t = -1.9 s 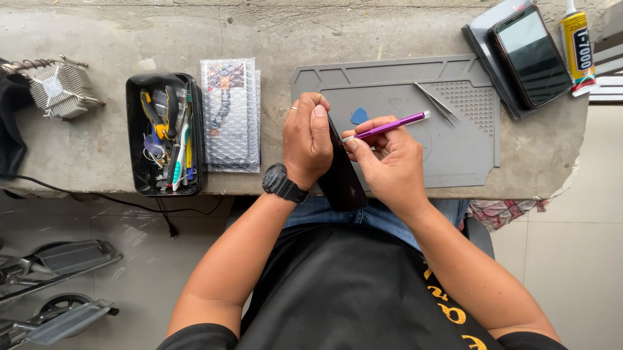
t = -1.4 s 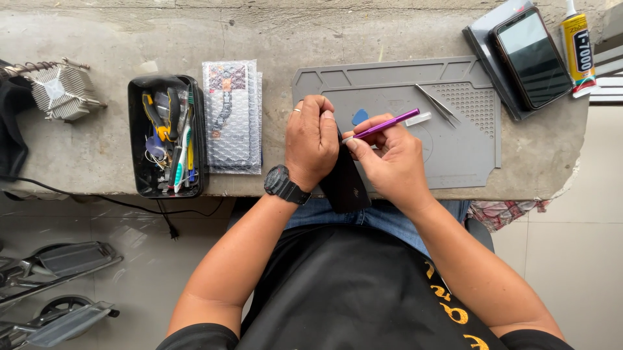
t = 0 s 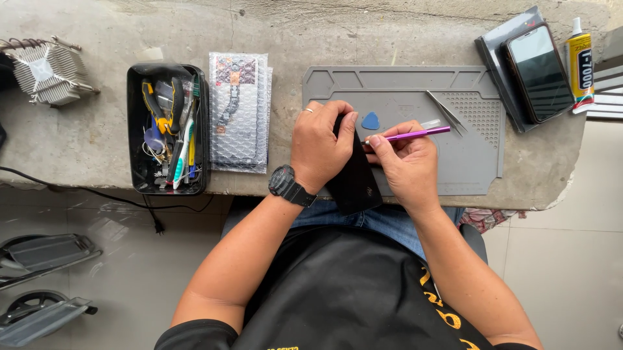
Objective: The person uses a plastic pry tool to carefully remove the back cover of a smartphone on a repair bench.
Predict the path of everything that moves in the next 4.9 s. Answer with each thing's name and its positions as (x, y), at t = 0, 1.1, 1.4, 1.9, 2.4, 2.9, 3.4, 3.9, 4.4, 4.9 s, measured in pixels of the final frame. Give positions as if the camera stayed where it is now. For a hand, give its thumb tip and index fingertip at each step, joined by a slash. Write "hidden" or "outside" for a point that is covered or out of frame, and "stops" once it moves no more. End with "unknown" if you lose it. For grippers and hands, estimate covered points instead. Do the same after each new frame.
black smartphone: (350, 165) (351, 166) (354, 157) (351, 143) (342, 150) (339, 154) (339, 155) (342, 155) (341, 143) (333, 134)
purple precision knife: (408, 135) (405, 124) (413, 116) (409, 106) (391, 109) (375, 123) (378, 133) (388, 141) (393, 119) (387, 143)
left hand: (354, 112)/(350, 113) (353, 113)/(349, 114) (350, 102)/(349, 104) (345, 110)/(345, 90) (325, 133)/(323, 109) (315, 131)/(314, 114) (317, 126)/(317, 114) (321, 123)/(324, 116) (331, 95)/(332, 96) (344, 79)/(344, 83)
right hand: (375, 134)/(384, 137) (371, 133)/(377, 132) (370, 127)/(379, 126) (363, 115)/(372, 110) (345, 124)/(355, 120) (336, 137)/(342, 128) (344, 140)/(344, 137) (352, 145)/(355, 145) (365, 145)/(360, 108) (385, 173)/(382, 122)

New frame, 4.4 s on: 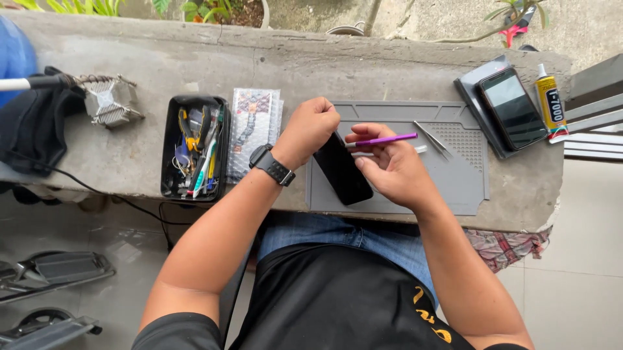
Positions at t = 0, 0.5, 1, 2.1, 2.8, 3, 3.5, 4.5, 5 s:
black smartphone: (340, 163) (334, 156) (330, 155) (324, 149) (276, 109) (277, 116) (359, 140) (369, 146) (387, 141)
purple precision knife: (382, 140) (379, 163) (400, 145) (344, 204) (294, 150) (280, 152) stops
blue plastic pry pick: (366, 145) (366, 145) (366, 145) hidden hidden hidden (393, 134) (404, 132) (410, 130)
left hand: (331, 122)/(332, 124) (343, 110)/(343, 114) (345, 112)/(341, 118) (324, 107)/(326, 109) (247, 70)/(235, 75) (247, 73)/(246, 74) (345, 103)/(353, 102) (369, 108)/(373, 104) (381, 119)/(411, 107)
right hand: (358, 162)/(354, 131) (377, 188)/(374, 144) (404, 149)/(396, 143) (364, 153)/(357, 153) (300, 160)/(310, 170) (315, 152)/(326, 159) (400, 133)/(406, 116) (381, 116)/(380, 116) (414, 129)/(415, 130)

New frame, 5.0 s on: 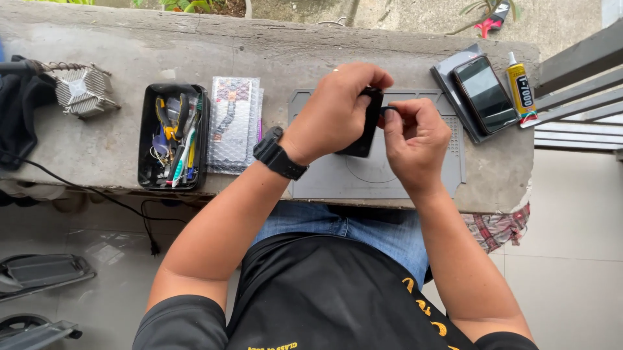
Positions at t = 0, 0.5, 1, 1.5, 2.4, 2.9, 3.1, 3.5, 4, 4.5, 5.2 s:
black smartphone: (364, 122) (355, 118) (358, 119) (359, 119) (359, 119) (359, 119) (358, 119) (358, 118) (359, 111) stops
blue plastic pry pick: (386, 111) (381, 117) (380, 118) (375, 127) (375, 118) (374, 118) (373, 120) (374, 117) hidden hidden (371, 132)
left hand: (358, 100)/(386, 88) (366, 98)/(370, 86) (367, 97)/(371, 85) (366, 98)/(370, 86) (365, 98)/(368, 85) (365, 97)/(369, 85) (364, 96)/(367, 83) (365, 95)/(369, 82) (380, 104)/(371, 80) (382, 108)/(376, 83) (386, 104)/(377, 78)
right hand: (390, 110)/(391, 111) (386, 117)/(384, 114) (381, 117)/(380, 119) (378, 125)/(375, 126) (379, 117)/(376, 118) (376, 118)/(375, 118) (375, 121)/(375, 119) (373, 117)/(373, 116) (381, 118)/(378, 129) (378, 123)/(372, 134) (371, 130)/(364, 140)

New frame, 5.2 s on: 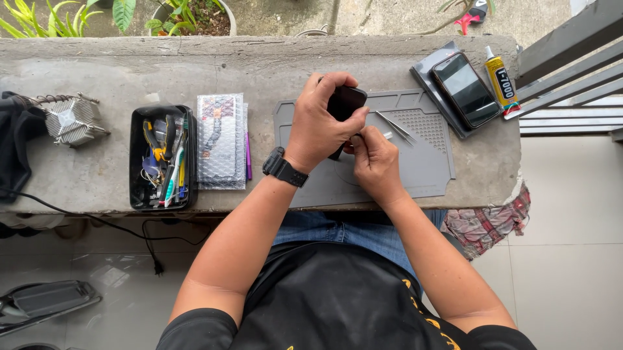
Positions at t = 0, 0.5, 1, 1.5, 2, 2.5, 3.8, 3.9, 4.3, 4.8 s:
black smartphone: (342, 115) (342, 115) (327, 115) (330, 120) (332, 121) (318, 105) (304, 138) (305, 135) (307, 139) (312, 141)
blue plastic pry pick: (355, 136) (351, 137) (349, 122) (349, 127) (350, 131) (345, 111) (312, 130) stops
left hand: (366, 108)/(354, 83) (365, 104)/(353, 79) (353, 103)/(320, 81) (355, 106)/(322, 88) (355, 108)/(322, 87) (335, 96)/(300, 79) (302, 143)/(304, 126) (300, 145)/(304, 128) (303, 137)/(300, 135) (306, 134)/(305, 131)
right hand: (355, 133)/(349, 144) (352, 136)/(347, 147) (352, 126)/(350, 140) (353, 134)/(349, 143) (352, 138)/(350, 146) (347, 109)/(353, 119) (319, 128)/(324, 128) (319, 129)/(324, 129) (315, 133)/(315, 131) (328, 131)/(327, 135)

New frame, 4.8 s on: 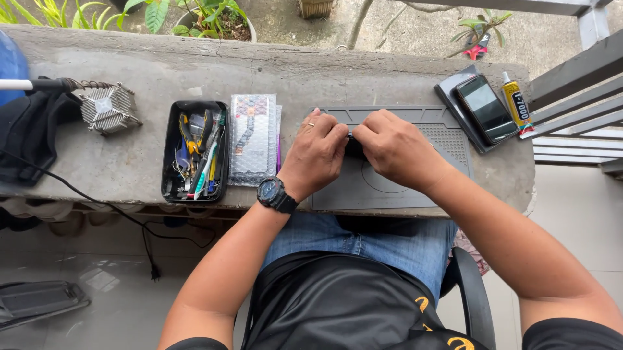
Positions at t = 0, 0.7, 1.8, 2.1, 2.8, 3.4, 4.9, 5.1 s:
blue plastic pry pick: (350, 136) hidden hidden hidden hidden (392, 151) hidden hidden
left hand: (345, 136)/(344, 134) (346, 134)/(345, 134) (345, 138)/(341, 140) (347, 137)/(343, 138) (346, 139)/(344, 140) (347, 140)/(346, 141) (352, 144)/(350, 150) (353, 140)/(351, 145)
right hand: (365, 136)/(365, 139) (372, 134)/(373, 135) (368, 138)/(367, 143) (378, 141)/(376, 144) (390, 145)/(388, 150) (403, 149)/(401, 155) (375, 147)/(374, 152) (393, 146)/(391, 152)

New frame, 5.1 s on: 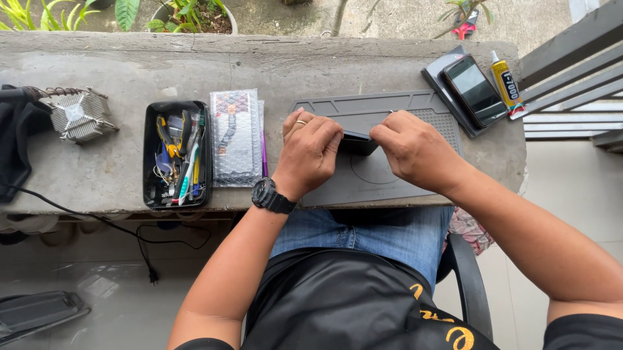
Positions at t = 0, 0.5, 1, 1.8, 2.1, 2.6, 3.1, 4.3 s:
left hand: (340, 132)/(339, 137) (340, 136)/(339, 141) (349, 145)/(346, 146) (345, 143)/(345, 144) (345, 140)/(346, 142) (350, 147)/(349, 146) (363, 153)/(364, 153) (364, 147)/(365, 146)
right hand: (382, 136)/(380, 142) (388, 144)/(384, 148) (393, 144)/(390, 148) (378, 140)/(377, 146) (382, 142)/(377, 148) (386, 147)/(382, 149) (386, 150)/(384, 151) (384, 143)/(380, 148)

